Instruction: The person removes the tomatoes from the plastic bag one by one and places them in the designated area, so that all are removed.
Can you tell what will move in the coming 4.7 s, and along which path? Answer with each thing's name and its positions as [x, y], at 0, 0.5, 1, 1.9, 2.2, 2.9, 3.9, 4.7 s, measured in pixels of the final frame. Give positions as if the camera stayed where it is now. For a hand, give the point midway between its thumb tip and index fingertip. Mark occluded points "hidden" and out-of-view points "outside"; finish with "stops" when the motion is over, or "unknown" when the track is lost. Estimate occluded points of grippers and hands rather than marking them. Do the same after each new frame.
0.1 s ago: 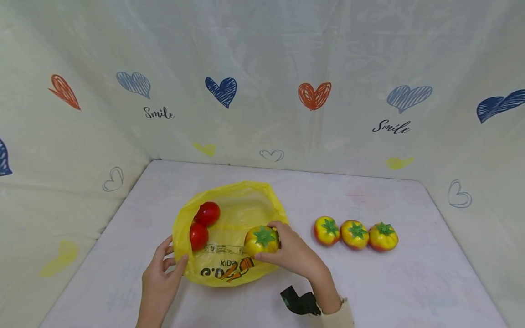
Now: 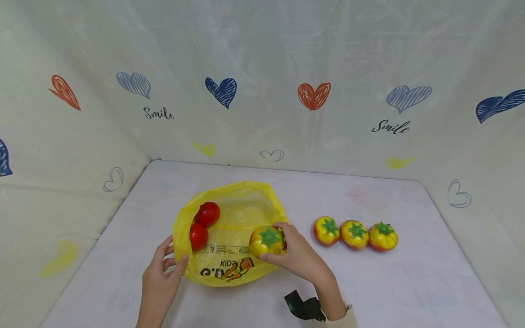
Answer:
red and yellow tomato: [267, 242] [288, 240] [304, 240] [327, 248] [330, 255] [332, 261] stops
right hand: [264, 242] [285, 240] [303, 239] [327, 249] [331, 256] [334, 263] [331, 253] [292, 247]

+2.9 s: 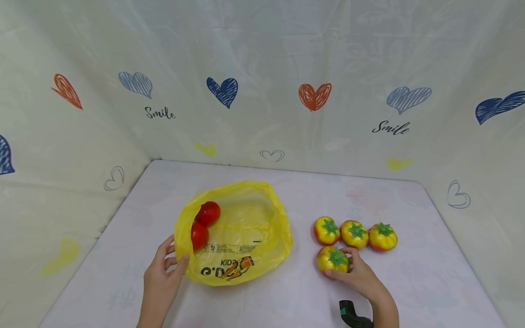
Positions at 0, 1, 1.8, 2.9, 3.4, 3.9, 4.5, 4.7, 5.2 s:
right hand: [333, 263] [330, 252] [292, 246] [242, 228] [221, 229] [193, 241] [188, 238] [186, 240] [189, 250]

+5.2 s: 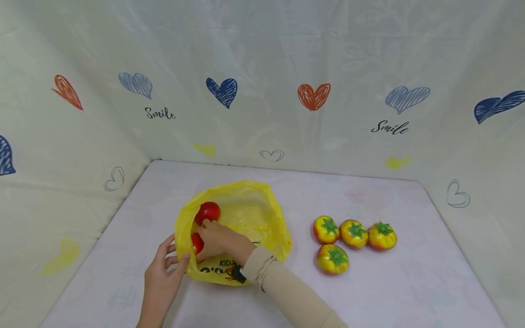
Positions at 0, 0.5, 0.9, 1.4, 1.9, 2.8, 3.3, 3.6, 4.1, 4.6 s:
red and yellow tomato: [198, 241] [199, 239] [199, 238] [198, 239] [209, 243] [240, 246] [243, 244] [243, 242] [244, 242] [258, 243]
right hand: [189, 250] [196, 245] [198, 231] [185, 243] [203, 249] [235, 252] [243, 241] [235, 245] [236, 248] [249, 246]

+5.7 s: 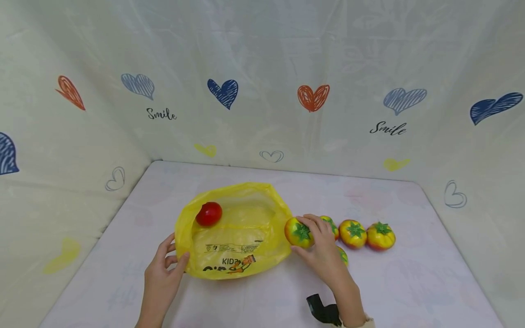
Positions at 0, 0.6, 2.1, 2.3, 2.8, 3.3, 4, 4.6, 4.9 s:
red and yellow tomato: [299, 232] [316, 235] [361, 251] [363, 254] [360, 260] stops
right hand: [293, 236] [310, 236] [356, 249] [359, 252] [356, 260] [354, 260] [354, 254] [313, 247] [290, 243]

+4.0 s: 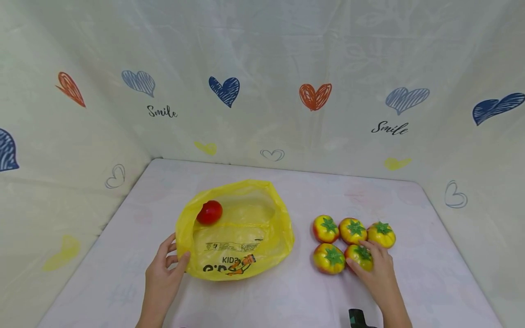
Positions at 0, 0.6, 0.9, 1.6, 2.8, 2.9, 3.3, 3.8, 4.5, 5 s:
red and yellow tomato: [210, 212] [210, 212] [210, 212] [210, 212] [208, 213] [209, 213] [207, 213] [209, 212] [221, 219] [224, 223]
right hand: [354, 254] [313, 247] [290, 242] [243, 218] [202, 219] [201, 218] [201, 215] [203, 213] [216, 219] [221, 217]

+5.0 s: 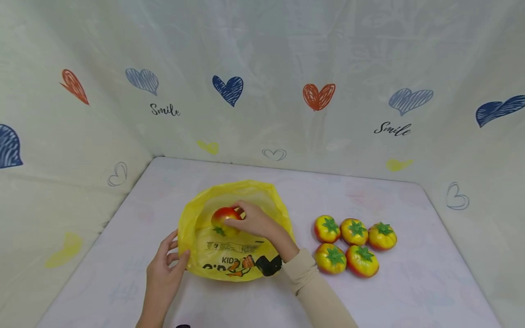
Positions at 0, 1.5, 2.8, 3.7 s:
red and yellow tomato: [226, 221] [295, 235] [377, 243] [398, 263]
right hand: [223, 216] [304, 231] [395, 245] [418, 264]

